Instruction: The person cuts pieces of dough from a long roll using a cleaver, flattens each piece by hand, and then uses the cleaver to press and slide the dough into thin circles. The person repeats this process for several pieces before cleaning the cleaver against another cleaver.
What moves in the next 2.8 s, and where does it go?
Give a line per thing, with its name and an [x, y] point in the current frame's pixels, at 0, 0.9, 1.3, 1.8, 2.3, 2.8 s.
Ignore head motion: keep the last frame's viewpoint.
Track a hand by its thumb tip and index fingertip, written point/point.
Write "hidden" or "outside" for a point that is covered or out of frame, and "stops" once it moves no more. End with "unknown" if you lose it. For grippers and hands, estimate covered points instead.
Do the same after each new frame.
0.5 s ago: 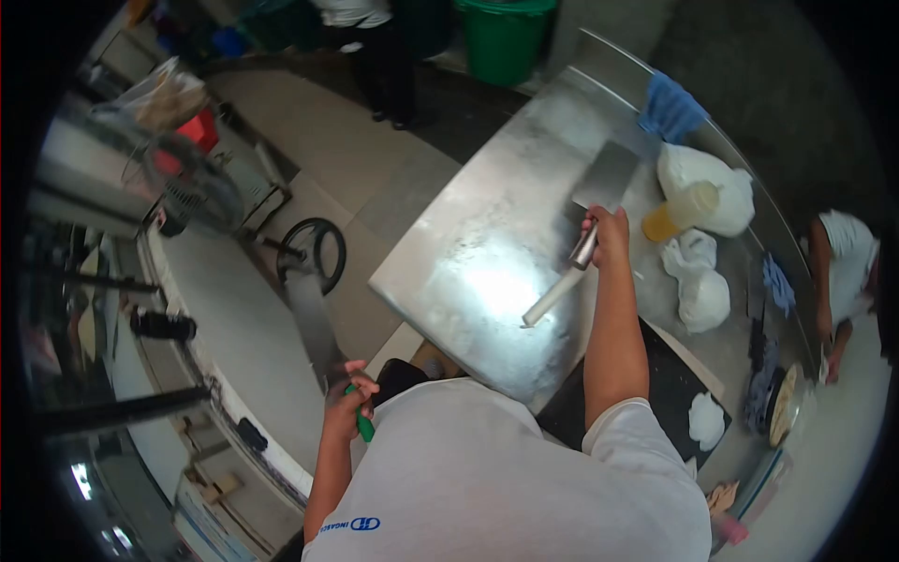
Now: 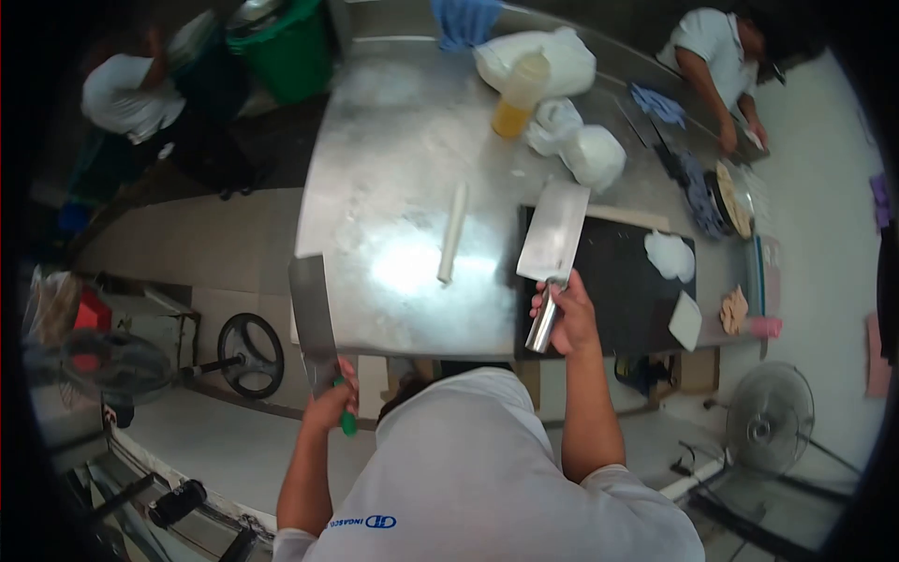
cleaver with steel handle: [553, 244] [642, 172] [643, 184] stops
cleaver with green handle: [315, 323] [459, 367] [416, 381] [308, 351] [298, 354] [371, 296]
left hand: [348, 376]/[345, 361] [501, 390]/[499, 377] [464, 384]/[456, 358] [336, 385]/[343, 401] [229, 371]/[237, 381] [351, 333]/[381, 323]
right hand: [550, 282]/[551, 265] [639, 195]/[643, 181] [495, 411]/[463, 386] [384, 386]/[368, 374] [354, 388]/[349, 372] [407, 370]/[421, 366]

